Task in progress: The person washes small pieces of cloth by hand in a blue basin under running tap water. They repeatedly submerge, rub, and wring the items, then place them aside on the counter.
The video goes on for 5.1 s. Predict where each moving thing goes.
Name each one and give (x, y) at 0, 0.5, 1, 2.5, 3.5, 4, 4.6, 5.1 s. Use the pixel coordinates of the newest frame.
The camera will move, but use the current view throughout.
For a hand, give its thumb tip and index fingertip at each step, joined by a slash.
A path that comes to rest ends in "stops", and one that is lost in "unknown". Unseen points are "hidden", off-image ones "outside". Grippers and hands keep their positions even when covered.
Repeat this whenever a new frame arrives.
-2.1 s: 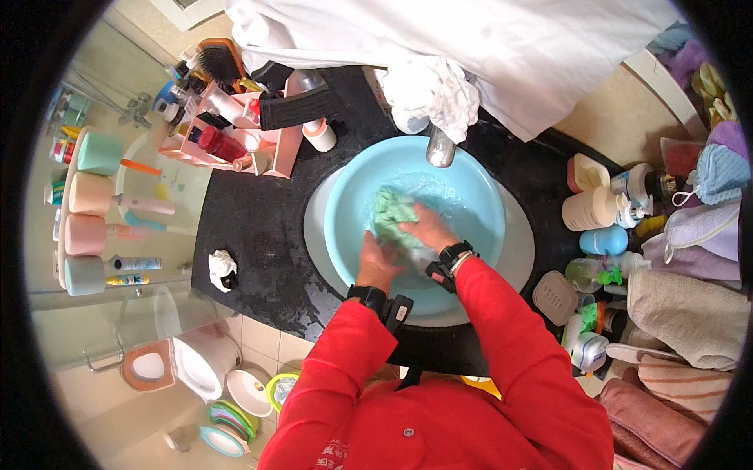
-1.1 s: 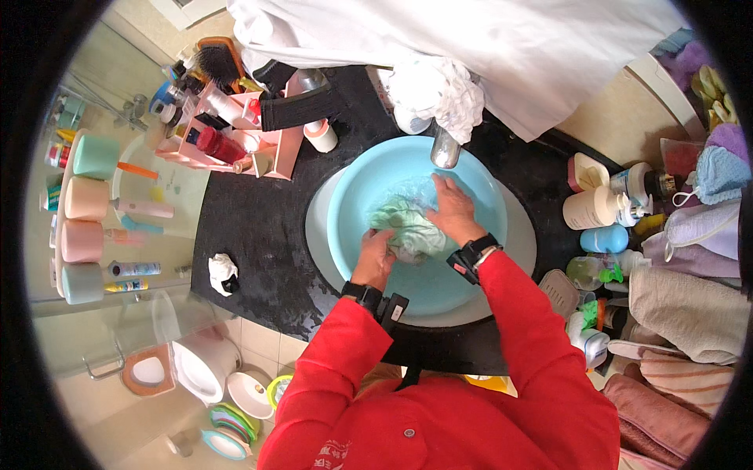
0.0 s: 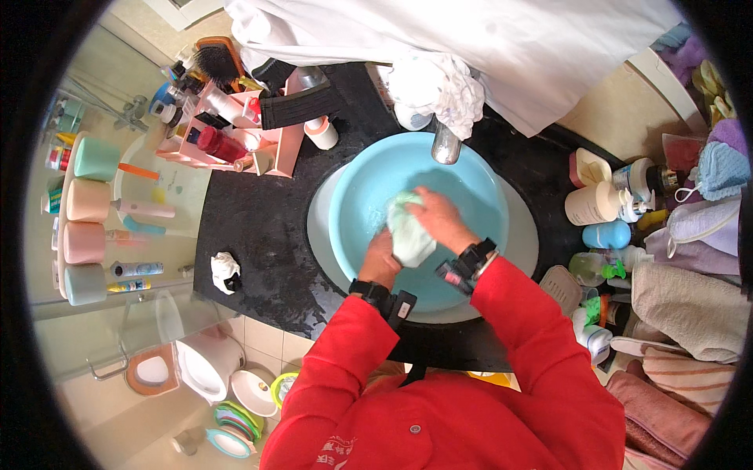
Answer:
light green cloth: (407, 226) (390, 236) (411, 251) (388, 239) (432, 220) (452, 230) (441, 248) (439, 250)
small white patterned cloth: hidden hidden (398, 240) hidden (400, 219) (395, 220) (396, 188) (404, 219)
left hand: (391, 219)/(400, 217) (385, 219)/(401, 217) (381, 229)/(389, 230) (381, 221)/(402, 222) (381, 218)/(384, 219) (369, 207)/(385, 200) (355, 203)/(350, 197) (390, 229)/(404, 233)
right hand: (411, 209)/(414, 193) (387, 232)/(394, 229) (398, 234)/(405, 226) (387, 227)/(391, 227) (438, 196)/(434, 203) (453, 209)/(443, 203) (447, 181)/(448, 178) (437, 209)/(448, 201)

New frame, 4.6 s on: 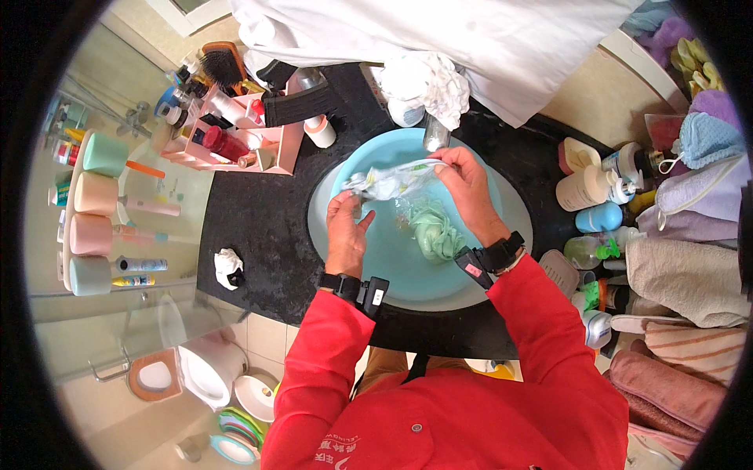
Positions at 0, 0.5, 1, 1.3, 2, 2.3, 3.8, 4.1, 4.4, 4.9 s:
light green cloth: (437, 234) (435, 241) (424, 202) (424, 202) (411, 234) (401, 236) (412, 232) (404, 242) (394, 197) (393, 199)
small white patterned cloth: (392, 180) (401, 215) (398, 191) (404, 182) (391, 214) (390, 228) (415, 214) (387, 220) (393, 220) (401, 235)
left hand: (353, 197)/(349, 192) (388, 224)/(402, 229) (354, 177)/(361, 180) (375, 193)/(381, 197) (373, 216)/(391, 223) (384, 209)/(397, 206) (383, 210)/(385, 213) (370, 216)/(379, 222) (371, 218)/(370, 210) (365, 212)/(384, 222)
right hand: (439, 170)/(440, 167) (433, 203)/(444, 196) (438, 183)/(434, 183) (420, 176)/(410, 181) (405, 211)/(417, 195) (387, 213)/(392, 208) (434, 196)/(442, 176) (396, 222)/(387, 206) (435, 223)/(424, 223) (393, 217)/(395, 205)

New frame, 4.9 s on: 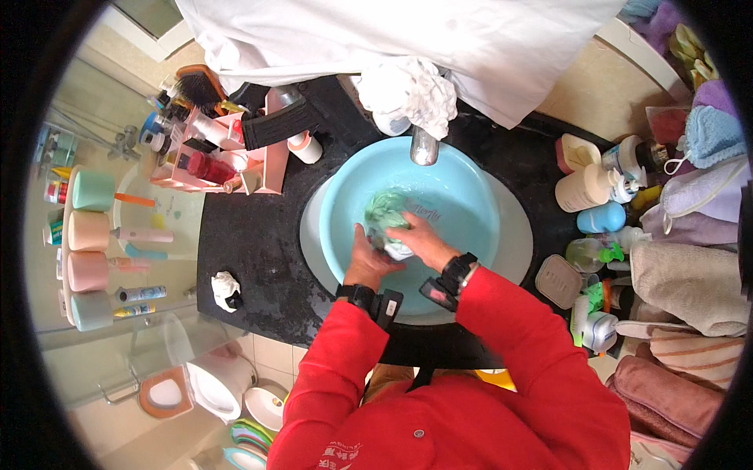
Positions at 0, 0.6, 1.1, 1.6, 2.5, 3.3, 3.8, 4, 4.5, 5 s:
light green cloth: (386, 210) (395, 213) (397, 214) (383, 228) (405, 221) (386, 226) (401, 216) (382, 220) (381, 197) (396, 212)
small white patterned cloth: (397, 247) (401, 248) (409, 235) (407, 254) (426, 242) (394, 257) (403, 239) (394, 243) (408, 227) (422, 211)
left hand: (359, 225)/(380, 233) (361, 232)/(380, 237) (370, 234)/(373, 232) (377, 220)/(392, 219) (369, 235)/(378, 241) (363, 239)/(379, 245) (370, 230)/(375, 232) (365, 239)/(367, 248) (350, 211)/(367, 217) (372, 232)/(377, 238)
right hand: (386, 230)/(389, 216) (408, 221)/(418, 210) (428, 207)/(437, 183) (393, 231)/(402, 222) (427, 210)/(443, 187) (384, 234)/(385, 225) (424, 200)/(431, 180) (411, 240)/(411, 221) (396, 201)/(387, 196) (422, 258)/(412, 255)

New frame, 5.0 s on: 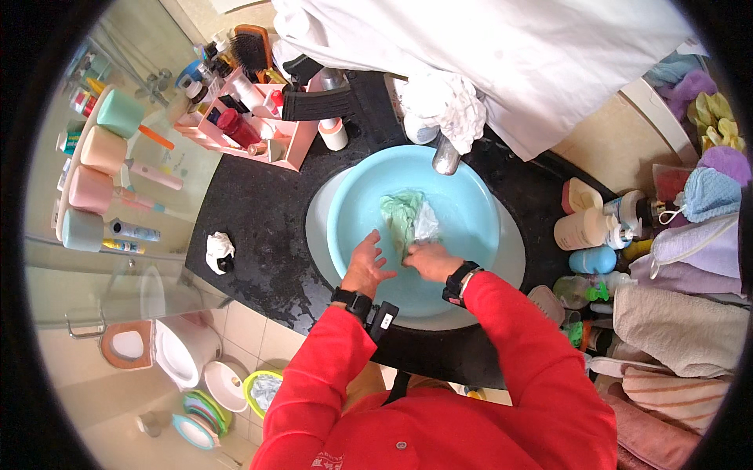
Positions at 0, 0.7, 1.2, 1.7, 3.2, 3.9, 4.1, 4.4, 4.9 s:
light green cloth: (401, 217) (390, 239) (394, 235) (395, 234) (407, 236) (404, 227) (402, 230) (395, 207) (403, 229)
small white patterned cloth: (426, 222) (421, 226) (431, 281) stops
left hand: (376, 230)/(377, 238) (386, 261)/(377, 262) (395, 257)/(394, 255) (379, 238)/(381, 238) (401, 227)/(404, 224) (378, 199)/(383, 203) (373, 214)/(370, 211) (345, 192)/(341, 184) (384, 252)/(386, 242)
right hand: (416, 266)/(407, 261) (442, 223)/(440, 215) (421, 228)/(416, 217) (420, 234)/(421, 224) (419, 204)/(421, 197) (435, 210)/(437, 199) (442, 207)/(440, 198) (446, 189)/(436, 169) (432, 266)/(423, 251)

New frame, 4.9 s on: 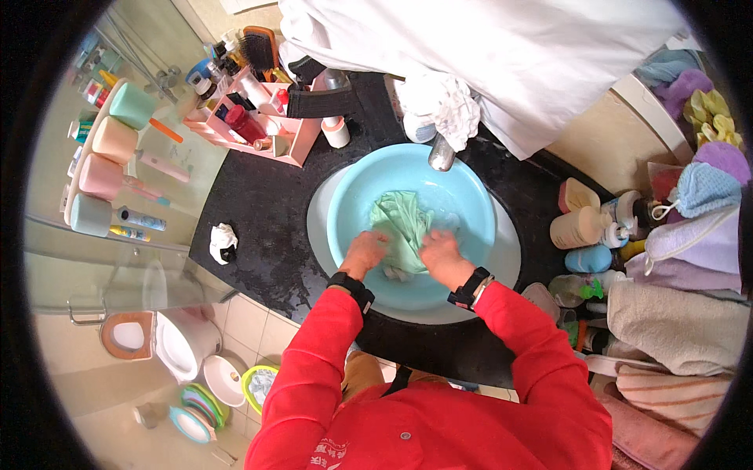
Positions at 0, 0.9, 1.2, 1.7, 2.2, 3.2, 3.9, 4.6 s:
light green cloth: (401, 226) (412, 226) (392, 242) (396, 230) (413, 234) (400, 231) (422, 239) (424, 233)
small white patterned cloth: (398, 273) (391, 251) hidden hidden hidden hidden hidden hidden
left hand: (383, 248)/(385, 238) (372, 229)/(383, 244) (382, 221)/(404, 223) (363, 230)/(379, 235) (383, 224)/(388, 228) (376, 219)/(410, 223) (401, 209)/(406, 224) (397, 209)/(405, 216)
right hand: (429, 262)/(421, 247) (419, 232)/(428, 209) (388, 237)/(392, 229) (400, 231)/(411, 216) (421, 223)/(439, 202) (398, 218)/(399, 202) (423, 210)/(412, 217) (417, 231)/(414, 216)

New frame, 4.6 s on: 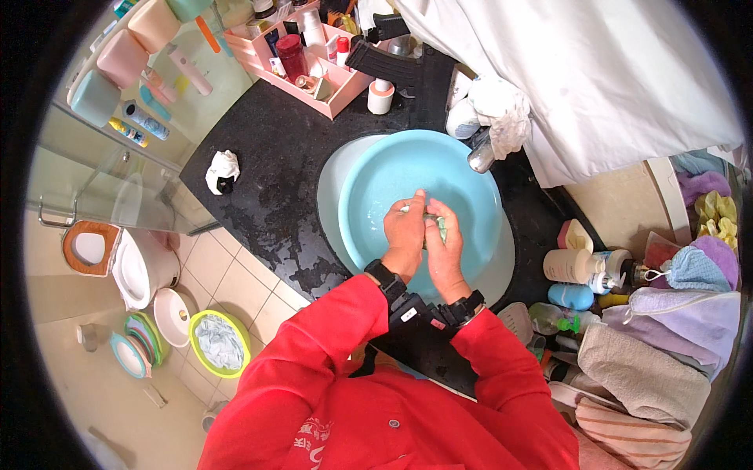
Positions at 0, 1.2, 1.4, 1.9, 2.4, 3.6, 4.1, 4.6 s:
light green cloth: (437, 223) (437, 247) (437, 252) (433, 256) hidden hidden (452, 228) (344, 230)
left hand: (419, 193)/(420, 202) (465, 278)/(462, 274) (432, 212)/(432, 229) (436, 213)/(428, 227) (473, 312)/(462, 300) (467, 360)/(457, 348) (443, 259)/(438, 242) (325, 197)/(338, 201)
right hand: (432, 219)/(432, 204) (447, 230)/(419, 238) (450, 218)/(421, 225) (432, 228)/(418, 223) (432, 244)/(415, 255) (415, 262)/(425, 288) (446, 200)/(423, 215) (499, 142)/(516, 136)

